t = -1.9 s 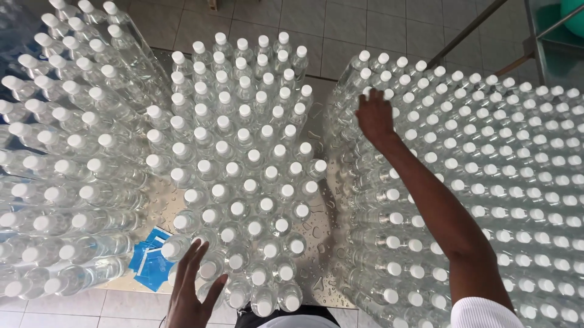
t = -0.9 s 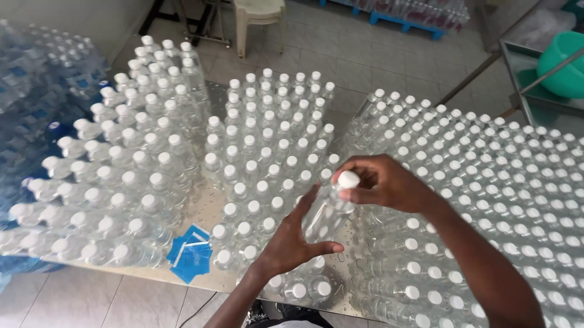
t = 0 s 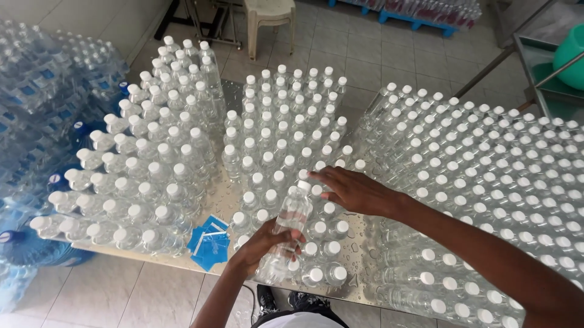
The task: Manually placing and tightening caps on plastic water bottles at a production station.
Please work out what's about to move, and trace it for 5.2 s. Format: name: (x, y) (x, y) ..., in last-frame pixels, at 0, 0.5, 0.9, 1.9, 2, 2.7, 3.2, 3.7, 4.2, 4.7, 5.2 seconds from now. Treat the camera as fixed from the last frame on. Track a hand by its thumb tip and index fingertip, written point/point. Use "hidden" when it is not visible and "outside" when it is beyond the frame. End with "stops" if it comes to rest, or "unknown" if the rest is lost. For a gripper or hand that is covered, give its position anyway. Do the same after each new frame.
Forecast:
clear water bottle with white cap: (288, 223) (303, 251) (312, 265) (347, 243) (361, 231) (379, 158) stops
clear water bottle with white cap: (349, 177) (349, 177) (349, 177) (349, 177) (349, 177) (349, 177) (349, 177) (361, 184) (291, 219) (276, 222) (289, 238)
left hand: (299, 234)/(302, 225) (312, 276)/(305, 230) (315, 292)/(322, 252) (360, 247)/(378, 220) (369, 232)/(391, 208) (319, 198)/(305, 165) (304, 232)/(290, 201) (345, 239)/(325, 193) (306, 225)/(301, 211) (285, 216)/(289, 214) (299, 262)/(298, 221)
right hand: (323, 199)/(309, 175) (332, 220)/(359, 237) (351, 249)/(367, 263) (389, 232)/(389, 234) (405, 215)/(400, 217) (382, 145)/(392, 143) (356, 156)/(356, 159) (372, 179)/(376, 166) (330, 176)/(322, 167) (346, 208)/(336, 203) (325, 217)/(314, 192)

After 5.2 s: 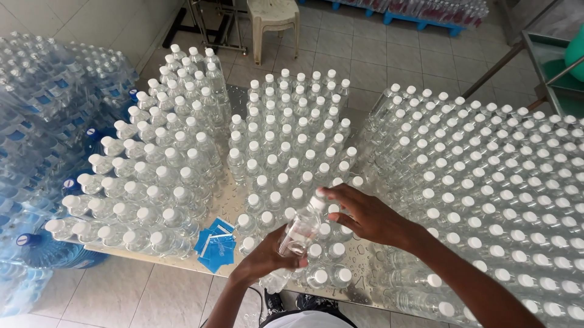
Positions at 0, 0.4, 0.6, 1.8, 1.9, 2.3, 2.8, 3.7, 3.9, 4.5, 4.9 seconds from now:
clear water bottle with white cap: (296, 239) (307, 255) (309, 257) (370, 232) (395, 215) (407, 162) (391, 173) hidden hidden hidden hidden
clear water bottle with white cap: hidden hidden hidden (350, 163) (350, 163) (350, 163) (350, 163) (360, 201) (323, 209) (285, 221) (296, 229)
left hand: (306, 262)/(305, 221) (314, 282)/(318, 251) (309, 285)/(321, 253) (369, 239)/(396, 219) (380, 218)/(410, 198) (385, 179)/(379, 135) (311, 223)/(292, 189) (372, 237)/(343, 175) (337, 228)/(333, 206) (293, 223)/(296, 218) (300, 254)/(303, 219)
right hand: (332, 218)/(320, 192) (335, 223)/(358, 234) (343, 244)/(336, 225) (411, 246)/(425, 251) (436, 202)/(436, 223) (418, 153)/(422, 147) (395, 160)/(403, 156) (373, 191)/(370, 176) (341, 171)/(336, 159) (330, 199)/(326, 193) (326, 203)/(311, 186)

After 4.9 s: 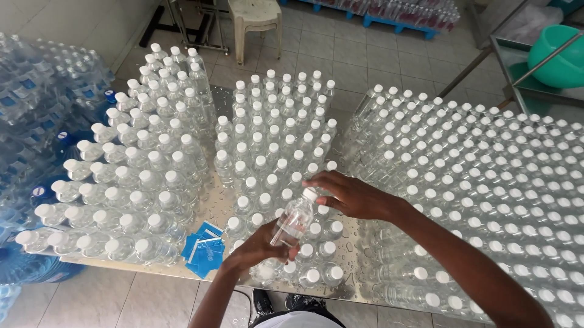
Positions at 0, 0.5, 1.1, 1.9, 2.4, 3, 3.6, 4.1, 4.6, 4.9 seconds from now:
clear water bottle with white cap: (290, 230) (309, 254) (340, 260) (384, 180) (383, 178) hidden hidden hidden hidden hidden
clear water bottle with white cap: (341, 190) (341, 190) (341, 190) (341, 190) (341, 190) (353, 201) (283, 232) (290, 243) (305, 267) (319, 265)
left hand: (296, 254)/(296, 219) (312, 279)/(319, 254) (332, 287)/(344, 259) (348, 194)/(345, 155) (308, 226)/(296, 195) (356, 243)/(332, 186) (297, 244)/(290, 230) (294, 272)/(286, 223) (303, 297)/(310, 262) (308, 294)/(322, 256)
right hand: (320, 203)/(304, 186) (338, 225)/(365, 233) (381, 244)/(384, 257) (393, 173)/(396, 166) (358, 177)/(355, 164) (369, 204)/(369, 188) (323, 202)/(316, 189) (316, 202)/(342, 218) (341, 237)/(363, 263) (356, 252)/(354, 238)

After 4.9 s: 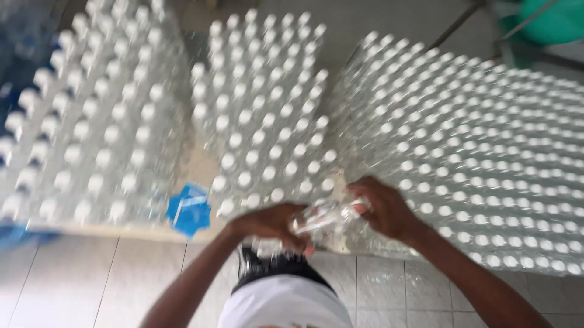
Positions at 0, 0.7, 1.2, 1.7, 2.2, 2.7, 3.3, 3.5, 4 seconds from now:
clear water bottle with white cap: (315, 221) (372, 200) (371, 176) (365, 159) (369, 152) hidden hidden hidden hidden
clear water bottle with white cap: hidden hidden hidden (325, 162) (325, 162) (342, 168) (303, 174) (282, 182) (281, 192)
left hand: (305, 250)/(317, 213) (372, 229)/(362, 188) (360, 173)/(384, 161) (304, 166)/(299, 124) (274, 200)/(271, 168) (338, 196)/(323, 156) (317, 177)/(313, 172) (295, 185)/(291, 180) (292, 214)/(291, 184)
right hand: (356, 208)/(352, 194) (403, 177)/(404, 183) (410, 160)/(400, 183) (380, 144)/(388, 143) (372, 148)/(379, 136) (342, 164)/(347, 153) (353, 136)/(340, 129) (345, 150)/(334, 146) (313, 162)/(298, 142)

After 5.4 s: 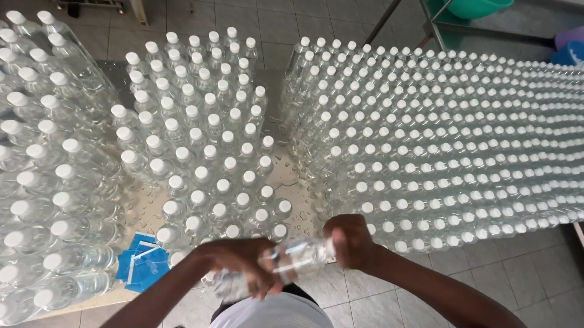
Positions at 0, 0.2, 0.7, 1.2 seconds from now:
clear water bottle with white cap: (287, 261) (330, 206) (347, 170) (332, 184)
left hand: (268, 292)/(285, 259) (315, 228)/(319, 201) (340, 185)/(347, 153) (256, 206)/(240, 180)
right hand: (337, 232)/(329, 242) (366, 187)/(360, 193) (387, 165)/(381, 159) (341, 177)/(340, 168)

